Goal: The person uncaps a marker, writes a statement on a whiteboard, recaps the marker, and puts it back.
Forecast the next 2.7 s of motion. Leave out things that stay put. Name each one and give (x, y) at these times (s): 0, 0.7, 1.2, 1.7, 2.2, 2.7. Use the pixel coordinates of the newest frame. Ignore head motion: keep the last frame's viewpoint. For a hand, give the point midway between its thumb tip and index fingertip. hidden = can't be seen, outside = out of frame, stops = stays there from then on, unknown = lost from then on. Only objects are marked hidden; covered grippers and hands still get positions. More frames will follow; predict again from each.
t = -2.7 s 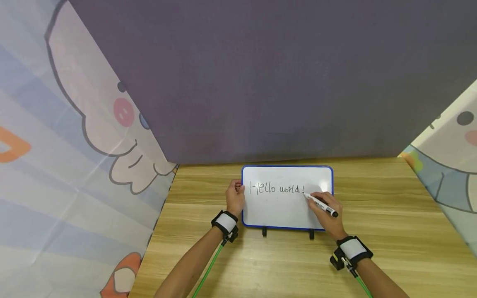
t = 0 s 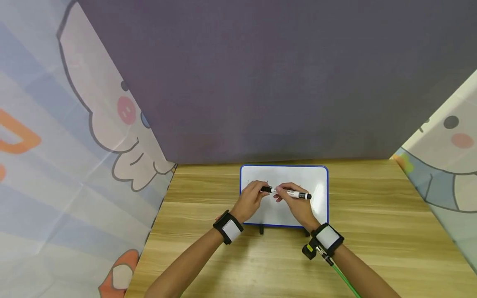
white whiteboard marker: (292, 194) (290, 192) (292, 190) (296, 197) (364, 208) (362, 221)
black marker cap: (265, 190) (266, 193) (270, 190) (279, 190) (354, 195) (354, 207)
left hand: (270, 192) (270, 194) (273, 192) (279, 188) (251, 182) (248, 184)
right hand: (278, 190) (284, 192) (287, 189) (312, 200) (375, 219) (371, 234)

